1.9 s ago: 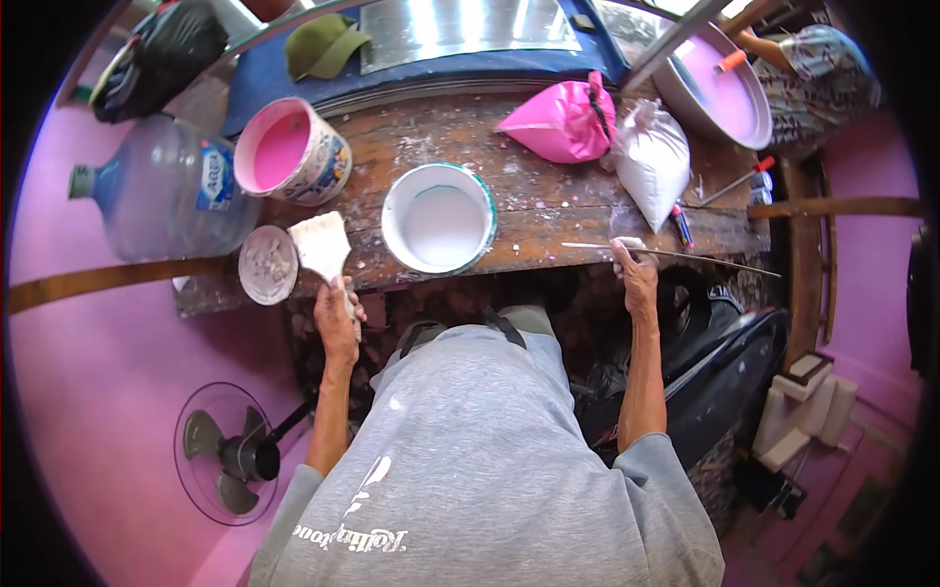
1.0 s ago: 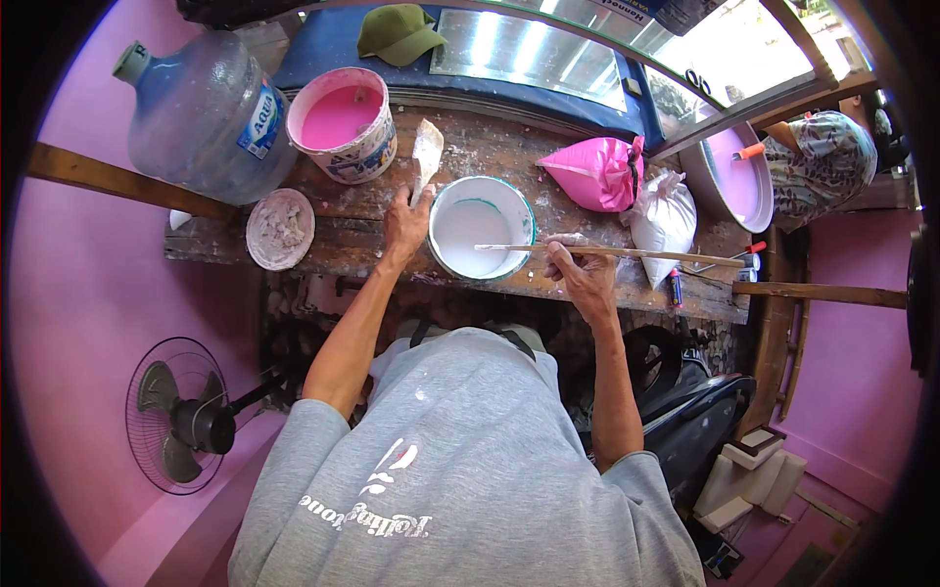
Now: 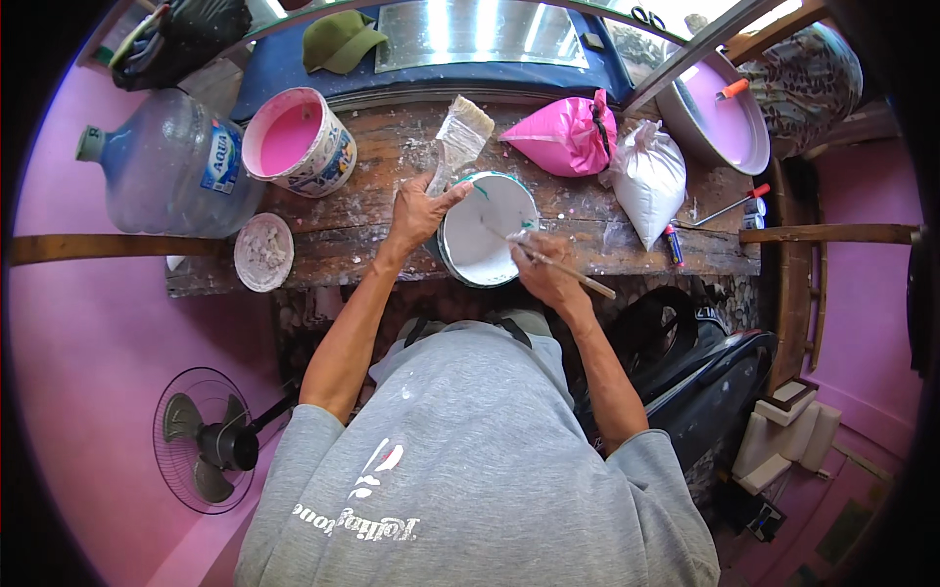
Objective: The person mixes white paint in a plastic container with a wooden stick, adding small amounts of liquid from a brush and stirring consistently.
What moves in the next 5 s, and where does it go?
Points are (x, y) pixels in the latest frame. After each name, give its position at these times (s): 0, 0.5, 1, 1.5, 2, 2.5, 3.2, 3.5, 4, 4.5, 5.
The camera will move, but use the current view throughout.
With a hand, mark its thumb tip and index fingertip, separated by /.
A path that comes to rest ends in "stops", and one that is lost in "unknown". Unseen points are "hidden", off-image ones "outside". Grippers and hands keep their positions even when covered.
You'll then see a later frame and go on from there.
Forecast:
wide paintbrush: (457, 144) (461, 145) (455, 144) (462, 146) (473, 149) (469, 150) (471, 142) (480, 150) (454, 174) (470, 153) (464, 146)
wooden stirring stick: (546, 260) (540, 276) (541, 274) (552, 257) (561, 228) (541, 254) (559, 217) (551, 273) (564, 261) (565, 244) (557, 248)
left hand: (469, 190)/(461, 183) (473, 189)/(464, 184) (467, 188)/(460, 183) (470, 191)/(461, 185) (479, 194)/(466, 189) (476, 194)/(465, 186) (474, 187)/(464, 180) (484, 190)/(469, 184) (478, 193)/(477, 170) (479, 191)/(467, 178) (469, 192)/(462, 181)
right hand: (518, 244)/(516, 240) (503, 259)/(499, 259) (507, 253)/(506, 253) (519, 240)/(515, 240) (513, 220)/(509, 220) (496, 246)/(492, 249) (506, 214)/(508, 213) (503, 255)/(499, 253) (515, 245)/(511, 244) stops

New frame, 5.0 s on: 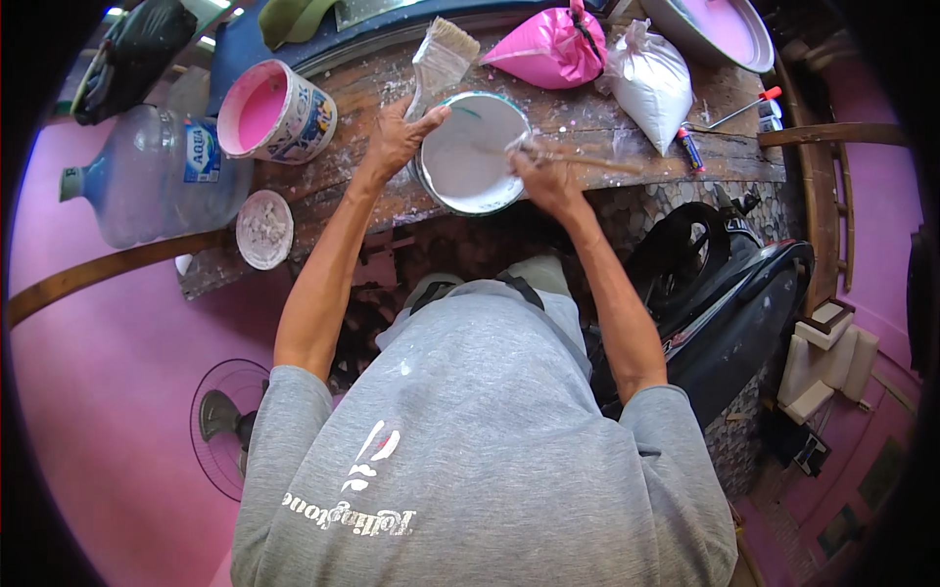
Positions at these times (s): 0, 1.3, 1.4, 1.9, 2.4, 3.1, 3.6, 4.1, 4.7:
wide paintbrush: (436, 68) (442, 70) (447, 69) (458, 77) (439, 79) (432, 75) (440, 76) stops
wooden stirring stick: (561, 157) (552, 167) (532, 173) (550, 165) (550, 181) (550, 180) (550, 180) (557, 158) (542, 173)
left hand: (451, 111)/(444, 105) (446, 115)/(442, 110) (452, 116)/(444, 110) (462, 125)/(458, 117) (447, 127)/(442, 119) (439, 122)/(433, 115) (446, 123)/(441, 116) stops
right hand: (509, 153)/(510, 157) (507, 159)/(507, 160) (495, 160)/(496, 159) (504, 157)/(502, 154) (512, 168)/(514, 171) (509, 172)/(507, 172) (514, 175)/(515, 176) (511, 153)/(509, 155) (507, 165)/(512, 164)

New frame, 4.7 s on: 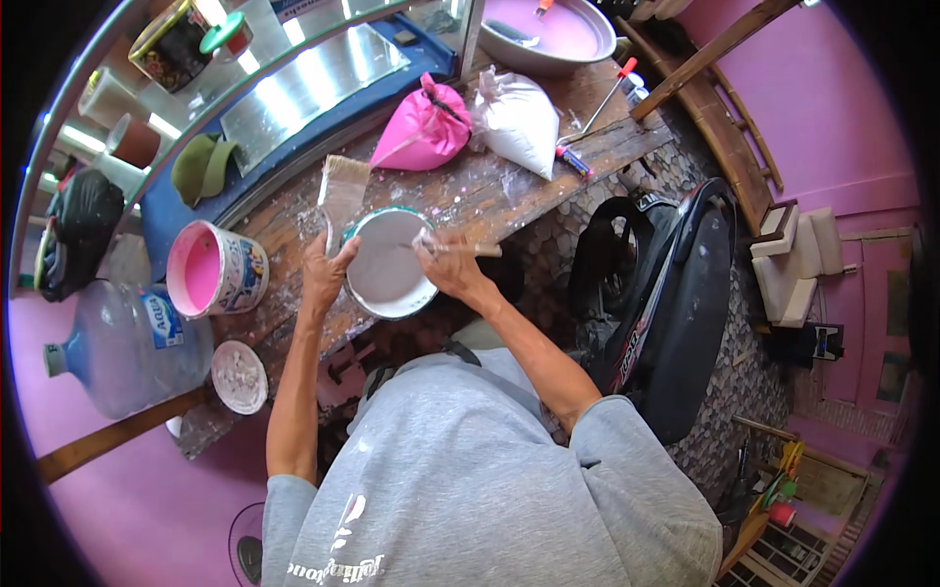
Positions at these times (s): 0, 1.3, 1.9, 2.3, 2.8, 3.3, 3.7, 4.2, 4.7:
wide paintbrush: (339, 203) (336, 201) (334, 203) (340, 202) (338, 204) (347, 199) (348, 198) (359, 197) (371, 194)
wooden stirring stick: (448, 248) (416, 263) (419, 240) (411, 267) (409, 268) (425, 257) (449, 269) (449, 265) (461, 248)
left hand: (357, 240)/(348, 233) (350, 239)/(345, 229) (348, 241)/(343, 232) (354, 240)/(348, 235) (355, 241)/(345, 236) (361, 241)/(355, 237) (361, 240)/(354, 234) (373, 240)/(362, 237) (379, 237)/(370, 230)
right hand: (417, 255)/(421, 252) (395, 275)/(396, 271) (390, 257)/(392, 256) (394, 275)/(396, 273) (397, 273)/(400, 270) (398, 270)/(397, 273) (412, 276)/(412, 280) (416, 281)/(416, 282) (422, 253)/(418, 258)

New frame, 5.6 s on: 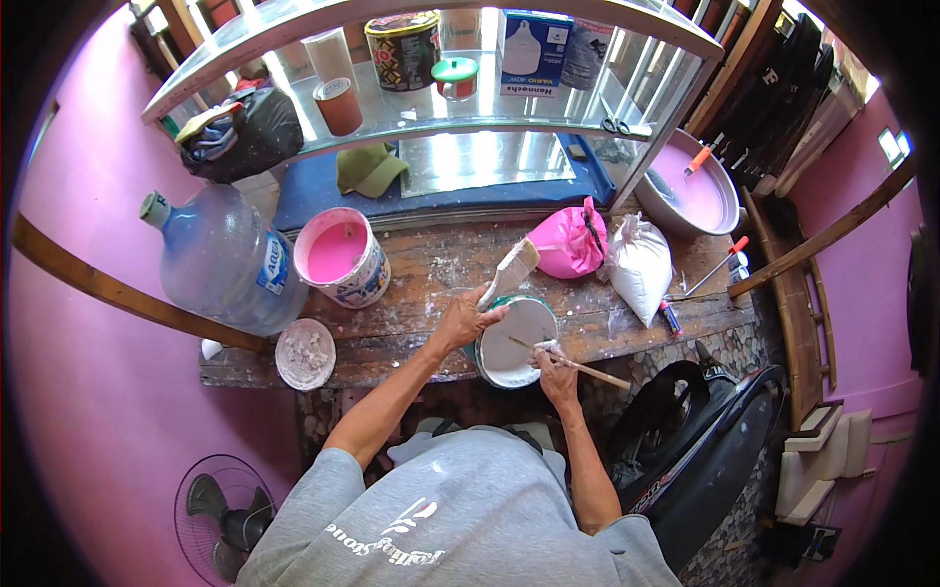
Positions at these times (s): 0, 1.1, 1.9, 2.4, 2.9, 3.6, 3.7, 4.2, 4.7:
wide paintbrush: (508, 274) (503, 270) (489, 269) (489, 269) (493, 269) (504, 273) (502, 274) (520, 285) (531, 286)
wooden stirring stick: (568, 362) (551, 341) (545, 347) (521, 347) (545, 356) (557, 395) (556, 408) (581, 377) (582, 370)
left hand: (509, 310)/(497, 299) (495, 307)/(488, 301) (485, 304)/(480, 296) (485, 305)/(477, 301) (487, 306)/(478, 301) (500, 311)/(488, 308) (499, 312)/(488, 310) (508, 324)/(498, 317) (522, 324)/(503, 318)
right hand: (537, 353)/(531, 354) (518, 333)/(513, 335) (507, 341)/(507, 341) (498, 342)/(499, 336) (521, 347)/(522, 347) (542, 375)/(526, 370) (537, 386)/(527, 382) (557, 370)/(559, 370) (549, 367)/(551, 368)

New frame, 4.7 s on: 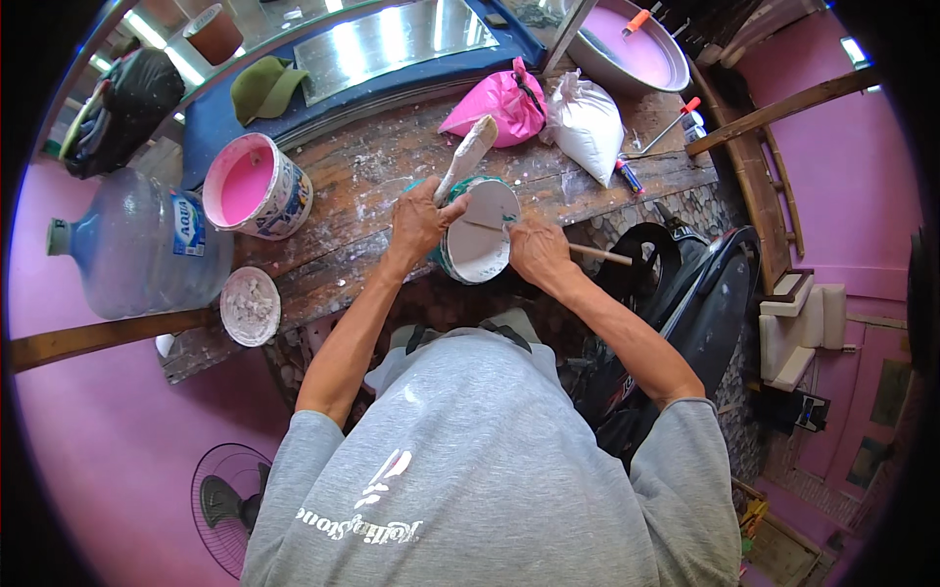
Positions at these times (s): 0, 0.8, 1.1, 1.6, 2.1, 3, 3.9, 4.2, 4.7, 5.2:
wide paintbrush: (467, 157) (452, 152) (460, 153) (453, 141) (461, 144) (445, 133) (473, 153) stops
wooden stirring stick: (545, 241) (532, 257) (537, 243) (515, 242) (531, 233) (495, 269) (543, 259) (541, 263) stops
green-rimmed tub of white paint: (477, 230) (462, 225) (463, 226) (460, 221) (456, 225) (454, 214) (469, 231) stops
left hand: (465, 201)/(443, 200) (448, 185)/(431, 191) (451, 181)/(435, 187) (452, 176)/(440, 182) (451, 178)/(437, 183) (439, 168)/(432, 174) (464, 190)/(442, 194) stops
right hand: (508, 244)/(509, 244) (490, 253)/(489, 250) (491, 240)/(494, 237) (478, 235)/(478, 231) (486, 229)/(487, 224) (452, 254)/(454, 252) (498, 251)/(503, 247) stops

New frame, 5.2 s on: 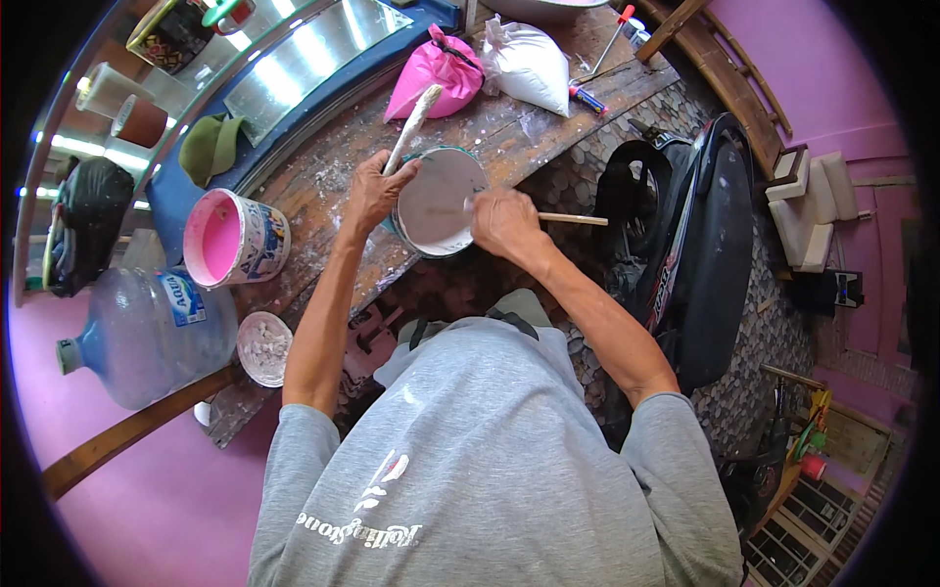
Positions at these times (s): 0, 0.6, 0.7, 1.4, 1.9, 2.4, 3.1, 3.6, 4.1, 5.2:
wide paintbrush: (413, 128) (420, 126) (415, 127) (418, 124) (419, 124) (413, 120) (414, 118) (403, 120) (401, 119) (394, 123)
wooden stirring stick: (523, 214) (531, 206) (521, 225) (526, 208) (526, 206) (523, 214) (497, 216) (495, 201) (480, 227) (500, 231)
left hand: (418, 162)/(403, 176) (421, 162)/(406, 174) (419, 162)/(405, 174) (418, 161)/(403, 173) (419, 160)/(406, 171) (415, 154)/(402, 164) (414, 150)/(403, 157) (403, 152)/(394, 160) (404, 153)/(393, 162) (399, 156)/(391, 166)
right hand: (480, 213)/(482, 209) (484, 206)/(486, 201) (480, 218)/(482, 213) (478, 213)/(480, 207) (480, 209)/(483, 205) (475, 214)/(478, 209) (453, 216)/(454, 209) (446, 200)/(448, 197) (436, 219)/(435, 218) (460, 225)/(460, 220)

